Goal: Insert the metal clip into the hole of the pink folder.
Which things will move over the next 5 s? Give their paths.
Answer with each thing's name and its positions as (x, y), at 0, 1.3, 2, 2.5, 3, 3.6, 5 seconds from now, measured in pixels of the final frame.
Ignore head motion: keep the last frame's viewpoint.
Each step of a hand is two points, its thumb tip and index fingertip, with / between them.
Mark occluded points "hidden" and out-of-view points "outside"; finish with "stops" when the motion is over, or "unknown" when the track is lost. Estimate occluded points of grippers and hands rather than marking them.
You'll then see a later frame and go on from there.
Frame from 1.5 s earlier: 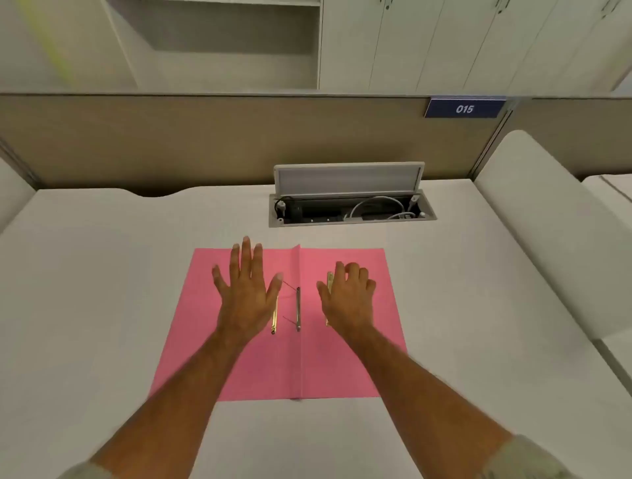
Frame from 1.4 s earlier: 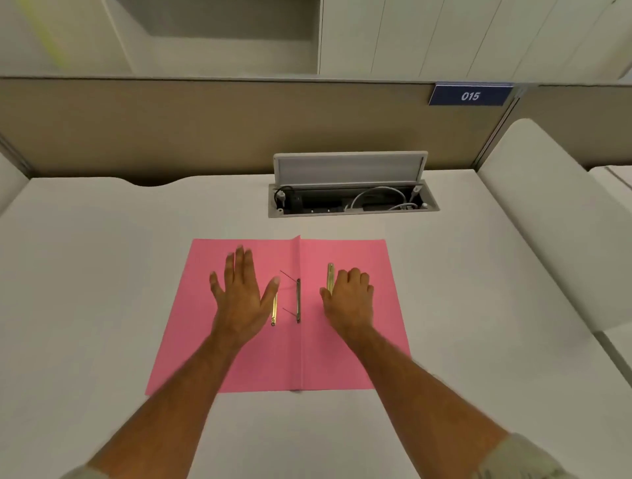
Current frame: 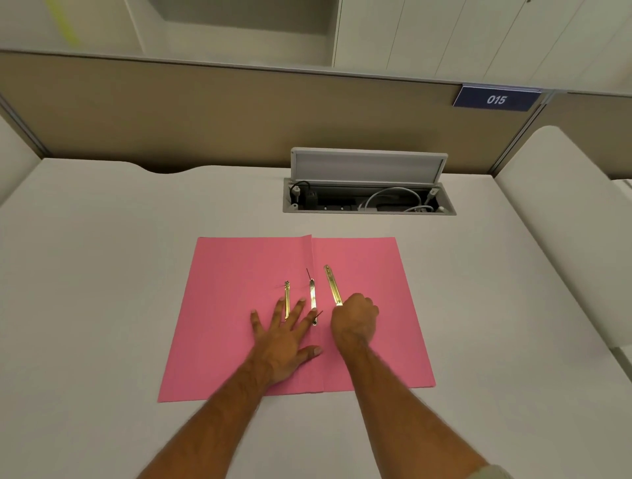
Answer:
flat gold metal clip: (335, 290) (315, 286) (316, 288) (313, 294) (312, 295) (312, 295) (311, 302)
left hand: (322, 347)/(314, 306) (321, 348)/(311, 302) (322, 348)/(312, 301) (317, 314)/(319, 302) (315, 313)/(318, 299) (315, 314)/(318, 297) (317, 325)/(313, 301)
right hand: (341, 306)/(347, 308) (323, 294)/(319, 288) (324, 295)/(320, 293) (322, 307)/(317, 301) (319, 306)/(315, 300) (320, 305)/(315, 300) (313, 281)/(308, 274)

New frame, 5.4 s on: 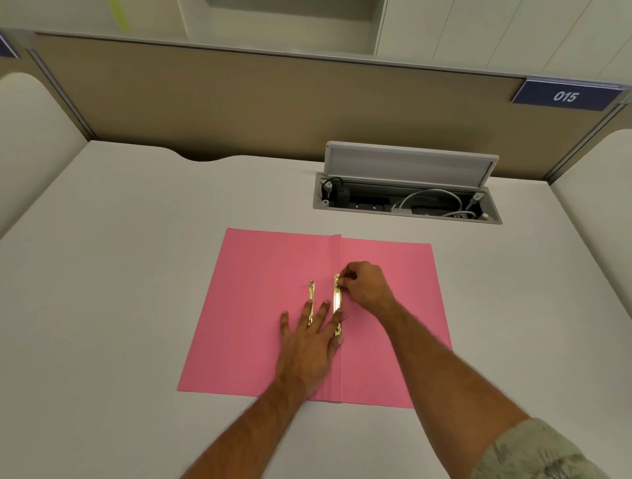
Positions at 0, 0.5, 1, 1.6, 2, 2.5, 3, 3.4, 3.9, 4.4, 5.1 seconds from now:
left hand: (339, 333)/(340, 306) (338, 334)/(338, 307) (338, 335)/(338, 309) (345, 343)/(340, 309) (337, 336)/(340, 307) (331, 330)/(340, 308) (331, 330)/(340, 308) (330, 330)/(339, 308) (331, 330)/(340, 308) (326, 329)/(334, 297) (241, 303)/(209, 290)
right hand: (343, 280)/(341, 282) (340, 280)/(339, 277) (336, 274)/(340, 271) (346, 305)/(351, 308) (346, 335)/(342, 329) (345, 336)/(339, 334) (337, 330)/(329, 334) (346, 343)/(338, 341) (341, 339)/(344, 338) (322, 360)/(347, 301) (324, 366)/(344, 304)

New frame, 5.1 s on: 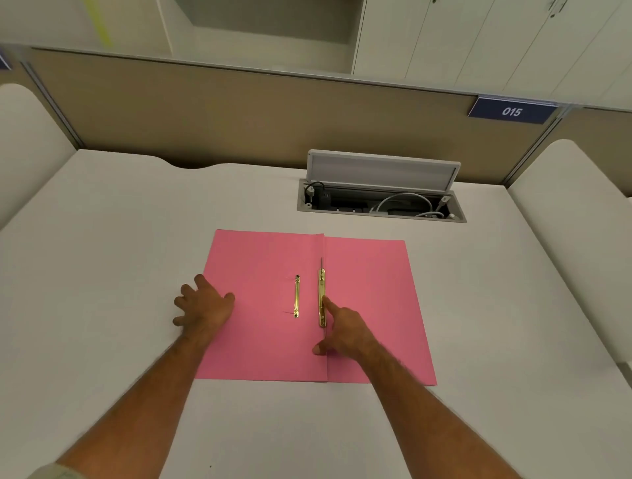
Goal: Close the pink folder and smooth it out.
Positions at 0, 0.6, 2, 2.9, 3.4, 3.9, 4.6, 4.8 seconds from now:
pink folder: (312, 305) (311, 302) (381, 297) (363, 309) (358, 311) (357, 296) (264, 203) (249, 196)
left hand: (232, 296)/(200, 285) (198, 263)/(201, 272) (420, 252)/(406, 237) (355, 316)/(320, 284) (333, 306)/(305, 289) (316, 285)/(316, 267) (218, 213)/(216, 197) (210, 207)/(204, 192)
right hand: (310, 350)/(328, 295) (307, 353)/(328, 294) (412, 231)/(404, 226) (390, 318)/(405, 287) (372, 323)/(400, 290) (376, 312)/(417, 284) (308, 226)/(317, 201) (294, 217)/(297, 194)

